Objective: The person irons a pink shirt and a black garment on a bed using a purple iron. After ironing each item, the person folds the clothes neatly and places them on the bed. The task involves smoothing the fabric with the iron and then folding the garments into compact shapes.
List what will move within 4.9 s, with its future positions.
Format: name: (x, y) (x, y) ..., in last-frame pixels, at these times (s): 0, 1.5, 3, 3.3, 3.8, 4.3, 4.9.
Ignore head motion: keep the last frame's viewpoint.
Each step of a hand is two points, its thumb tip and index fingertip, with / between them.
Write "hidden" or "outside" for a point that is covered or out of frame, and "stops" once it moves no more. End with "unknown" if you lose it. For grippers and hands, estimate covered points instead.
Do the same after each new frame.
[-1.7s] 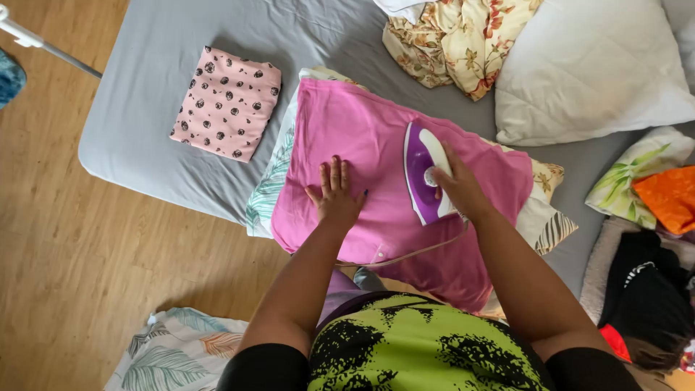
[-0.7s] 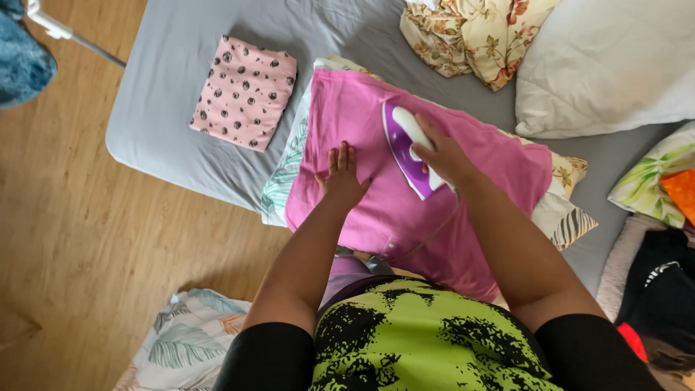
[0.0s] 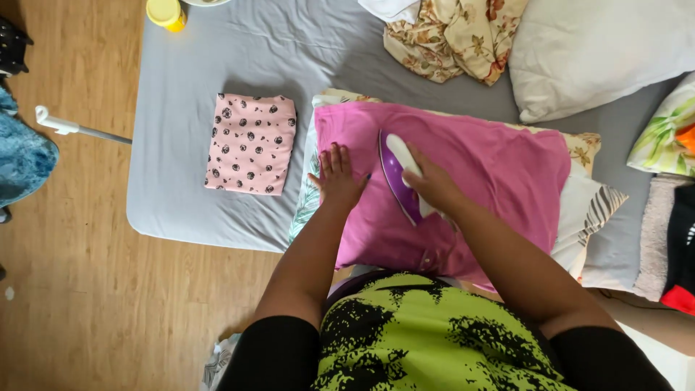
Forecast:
purple and white iron: (404, 177) (477, 201) (497, 157) (529, 156) (496, 209) (489, 218) (466, 187)
left hand: (367, 174)/(343, 149) (460, 143)/(457, 134) (447, 145)/(441, 117) (441, 146)/(436, 117) (451, 190)/(463, 165) (441, 194)/(453, 167) (414, 179)/(422, 153)
right hand: (402, 177)/(406, 144) (472, 205)/(489, 173) (501, 154)/(507, 127) (531, 148)/(551, 127) (492, 222)/(512, 197) (487, 226)/(501, 202) (463, 192)/(483, 166)

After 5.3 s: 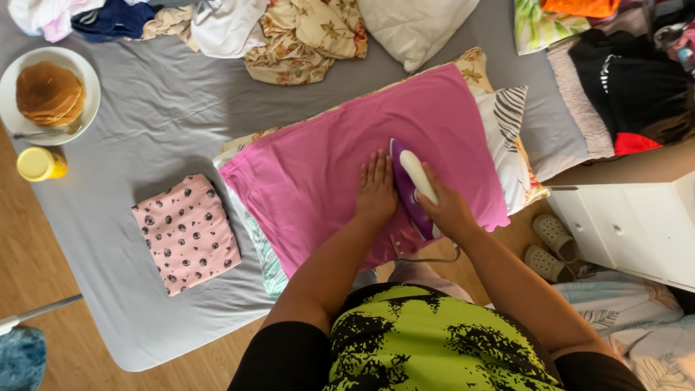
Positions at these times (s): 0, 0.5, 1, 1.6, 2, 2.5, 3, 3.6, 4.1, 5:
purple and white iron: (415, 189) (463, 157) (449, 154) (412, 176) (390, 162) (375, 166) (534, 184) (569, 135) stops
pink buttoned shirt: (364, 168) (364, 168) (364, 168) (364, 168) (364, 168) (364, 168) (364, 168) (364, 168) (367, 170) (414, 211)
left hand: (391, 189)/(388, 158) (418, 175)/(415, 146) (409, 162)/(403, 133) (367, 145)/(358, 122) (347, 157)/(337, 134) (349, 174)/(338, 146) (522, 177)/(505, 155) (558, 143)/(563, 116) (480, 150)/(483, 144) (492, 173)/(488, 171)
right hand: (417, 196)/(422, 162) (466, 163)/(480, 134) (451, 163)/(457, 131) (415, 183)/(411, 150) (389, 167)/(388, 136) (375, 172)/(382, 140) (534, 218)/(545, 198) (563, 164)/(573, 143) (588, 192)/(605, 174) (511, 234)/(504, 219)

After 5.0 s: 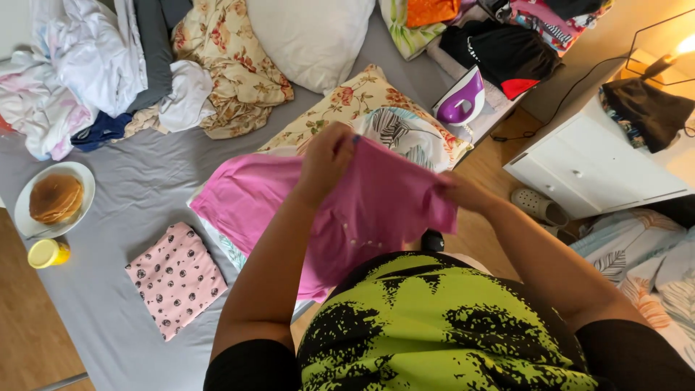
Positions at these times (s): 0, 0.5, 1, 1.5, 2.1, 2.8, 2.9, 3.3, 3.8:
pink buttoned shirt: (347, 206) (374, 202) (355, 178) (328, 122) (331, 195) (318, 194) (317, 193) (336, 171) (358, 167)
left hand: (351, 141)/(350, 142) (397, 136)/(390, 127) (209, 212)/(199, 189) (168, 195)/(168, 192) (390, 265)/(379, 233) (317, 220)/(310, 208) (315, 227)/(309, 213) (298, 279)/(289, 248) (261, 211)/(261, 217)
right hand: (435, 198)/(429, 190) (403, 167)/(397, 139) (557, 82)/(499, 68) (508, 19)/(498, 15) (427, 195)/(413, 192) (401, 158)/(406, 135) (410, 158)/(409, 128) (331, 238)/(311, 235) (320, 243)/(315, 234)

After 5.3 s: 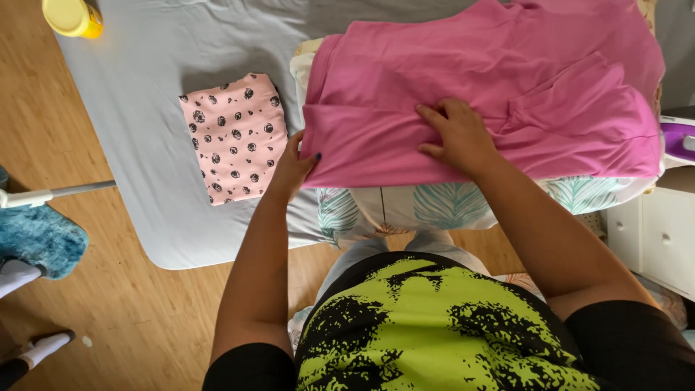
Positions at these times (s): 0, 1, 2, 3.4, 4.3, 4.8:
pink buttoned shirt: (478, 98) (469, 93) (458, 93) (485, 83) (450, 86) (460, 86)
left hand: (321, 154)/(309, 131) (493, 112)/(492, 102) (510, 185)/(533, 167) (376, 136)/(366, 105) (462, 29)/(456, 12) (458, 13)/(447, 14)
right hand: (421, 148)/(418, 108) (612, 89)/(618, 85) (618, 154)/(614, 125) (386, 163)/(381, 130) (555, 6)/outside outside

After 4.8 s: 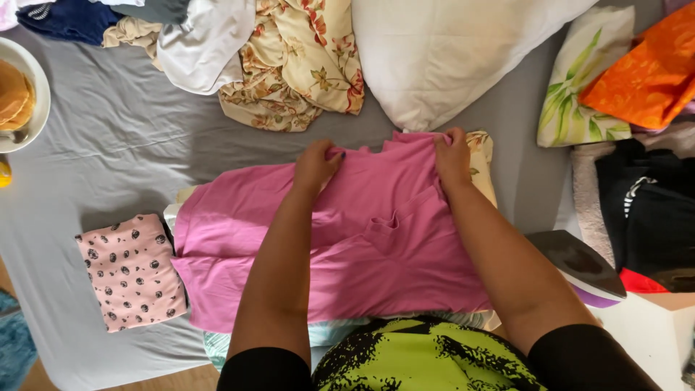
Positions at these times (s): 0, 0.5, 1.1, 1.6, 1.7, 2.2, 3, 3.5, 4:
pink buttoned shirt: (342, 234) (355, 265) (351, 288) (339, 311) (341, 312) (341, 300) (335, 305) (334, 308) (340, 293)
left hand: (341, 158)/(335, 154) (344, 239)/(343, 229) (328, 275)/(328, 270) (187, 288)/(185, 294) (195, 310)/(193, 313) (205, 253)/(192, 252) (212, 263)/(206, 251) (278, 290)/(277, 276) (391, 263)/(374, 241)
right hand: (436, 136)/(442, 135) (487, 216)/(480, 210) (365, 283)/(372, 276) (373, 269)/(381, 264) (333, 282)/(333, 269) (298, 256)/(305, 237) (270, 247)/(281, 242) (300, 269)/(298, 254) (469, 257)/(475, 253)

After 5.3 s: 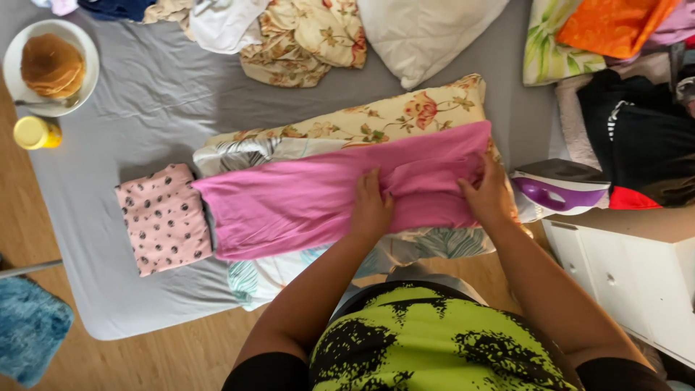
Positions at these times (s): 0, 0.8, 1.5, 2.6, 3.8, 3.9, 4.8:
pink buttoned shirt: (347, 193) (376, 189) (356, 199) (405, 198) (274, 236) (276, 242) (316, 194)
left hand: (389, 196)/(377, 167) (254, 202)/(239, 204) (246, 214)/(236, 190) (351, 204)/(340, 195) (250, 253)/(259, 249) (242, 250)/(252, 253) (281, 224)/(289, 225)
right hand: (459, 183)/(479, 154) (285, 226)/(276, 201) (285, 205)/(279, 182) (450, 221)/(452, 201) (339, 218)/(343, 219) (334, 223)/(335, 228) (367, 215)/(368, 221)

